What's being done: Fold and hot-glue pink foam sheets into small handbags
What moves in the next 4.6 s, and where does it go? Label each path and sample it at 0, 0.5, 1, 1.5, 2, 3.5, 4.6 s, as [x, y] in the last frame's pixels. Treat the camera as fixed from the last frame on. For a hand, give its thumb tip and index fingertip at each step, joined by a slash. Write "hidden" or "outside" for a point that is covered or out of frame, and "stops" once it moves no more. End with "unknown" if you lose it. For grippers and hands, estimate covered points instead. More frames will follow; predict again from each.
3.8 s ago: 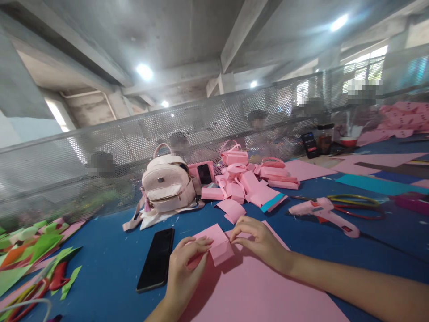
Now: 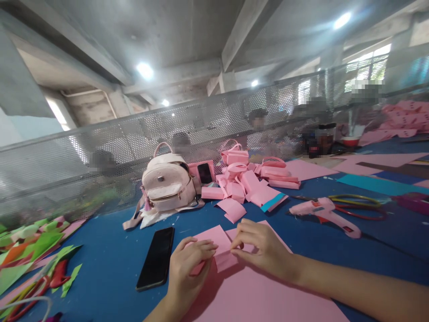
folded pink foam bag body: [217, 247] [217, 248] [218, 249] [217, 246] [216, 246] [212, 224] [208, 240]
left hand: [208, 252]/[217, 256] [209, 253]/[217, 257] [214, 258]/[223, 263] [209, 252]/[217, 252] [207, 251]/[215, 251] [192, 231]/[178, 214] [206, 243]/[203, 250]
right hand: [232, 249]/[235, 253] [231, 250]/[234, 253] [229, 260]/[234, 264] [231, 248]/[236, 250] [235, 246]/[236, 251] [235, 219]/[241, 227] [231, 233]/[237, 239]

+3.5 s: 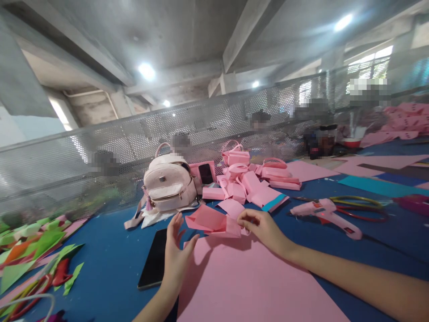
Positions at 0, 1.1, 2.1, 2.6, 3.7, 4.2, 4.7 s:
folded pink foam bag body: [214, 224] [210, 240] [208, 240] [209, 241] [214, 246] [226, 275] [228, 272]
left hand: [194, 230]/[179, 213] [208, 243]/[205, 249] [208, 239]/[199, 257] [208, 239]/[197, 256] [211, 243]/[203, 258] [222, 283]/[226, 262] [211, 243]/[223, 256]
right hand: [236, 219]/[242, 227] [232, 233]/[239, 239] [233, 227]/[242, 240] [233, 231]/[242, 246] [236, 224]/[235, 235] [239, 268]/[249, 273] [236, 274]/[230, 264]

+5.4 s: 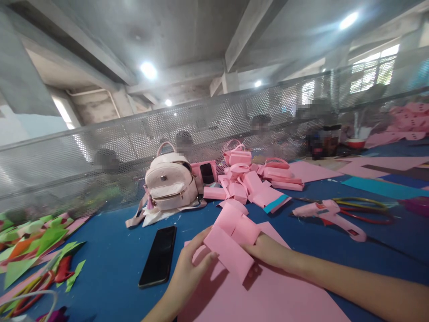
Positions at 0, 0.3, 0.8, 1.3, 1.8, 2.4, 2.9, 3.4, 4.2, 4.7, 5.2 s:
folded pink foam bag body: [232, 241] [231, 238] [232, 242] [232, 240] [233, 240] [225, 235] [229, 266] [240, 249] [228, 226] [223, 221] [227, 223]
left hand: [216, 249]/[214, 227] [213, 249]/[210, 226] [206, 237]/[209, 233] [206, 237]/[210, 231] [207, 237]/[211, 229] [204, 236]/[203, 227] [208, 229]/[214, 227] [245, 291]/[247, 255] [220, 232]/[226, 231] [213, 227]/[209, 214] [216, 228]/[207, 213]
right hand: [232, 247]/[238, 256] [234, 244]/[238, 252] [235, 245]/[230, 237] [234, 242]/[228, 231] [234, 241]/[228, 228] [233, 262]/[222, 241] [242, 246]/[233, 252] [257, 248]/[250, 252] [247, 228]/[231, 224] [238, 221]/[237, 214] [240, 218]/[249, 218]

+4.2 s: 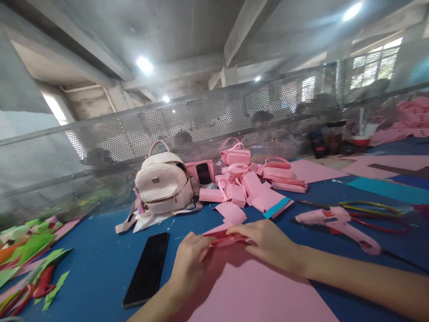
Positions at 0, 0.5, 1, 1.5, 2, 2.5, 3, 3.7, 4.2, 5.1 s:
left hand: [213, 245]/[220, 244] [205, 239]/[202, 223] [208, 241]/[199, 222] [210, 247]/[204, 226] [212, 250]/[213, 242] [213, 251]/[216, 240] [214, 250]/[217, 241] [215, 251]/[218, 252] [214, 250]/[218, 255] [223, 251]/[224, 252]
right hand: [244, 241]/[226, 236] [234, 232]/[233, 224] [236, 229]/[247, 230] [239, 242]/[233, 233] [239, 242]/[233, 234] [239, 244]/[230, 237] [235, 244]/[229, 236] [233, 245]/[232, 248] [234, 245]/[234, 250] [225, 250]/[227, 250]

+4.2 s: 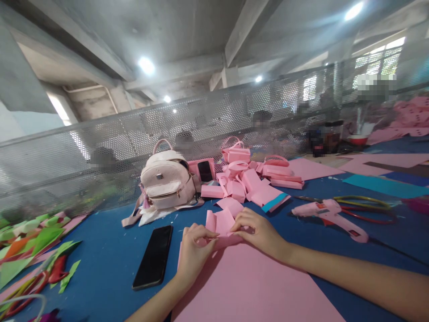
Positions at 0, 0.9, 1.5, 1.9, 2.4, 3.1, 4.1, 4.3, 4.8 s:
left hand: [216, 237]/[219, 241] [224, 238]/[224, 239] [223, 237]/[225, 241] [224, 237]/[226, 239] [216, 238]/[222, 237] [208, 233]/[212, 230] [217, 235]/[220, 238] [217, 236]/[220, 241] [223, 236]/[223, 241]
right hand: [234, 232]/[234, 236] [226, 236]/[228, 237] [228, 232]/[228, 237] [228, 233]/[228, 236] [234, 230]/[232, 233] [237, 224]/[236, 223] [229, 232]/[231, 235] [230, 231]/[232, 237] [225, 234]/[228, 239]

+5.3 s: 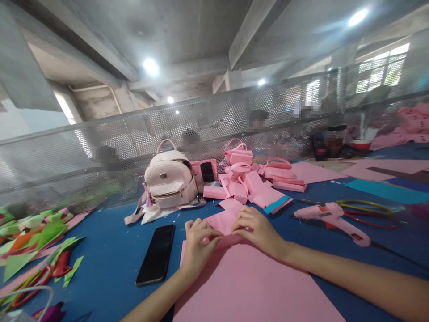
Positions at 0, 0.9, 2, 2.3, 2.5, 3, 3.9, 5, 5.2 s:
folded pink foam bag body: [223, 228] [223, 228] [226, 230] [224, 229] [224, 229] [225, 227] [226, 224] [223, 237] [223, 239]
left hand: [220, 233]/[224, 239] [222, 233]/[225, 239] [217, 235]/[219, 238] [216, 233]/[220, 239] [213, 231]/[217, 233] [204, 220]/[205, 211] [212, 233]/[204, 207] [220, 252]/[205, 205] [225, 261]/[210, 209]
right hand: [231, 229]/[236, 235] [231, 229]/[235, 234] [237, 228]/[240, 232] [238, 222]/[240, 228] [238, 223]/[240, 229] [242, 214]/[238, 210] [242, 221]/[235, 212] [239, 226]/[232, 214] [238, 228]/[231, 216]

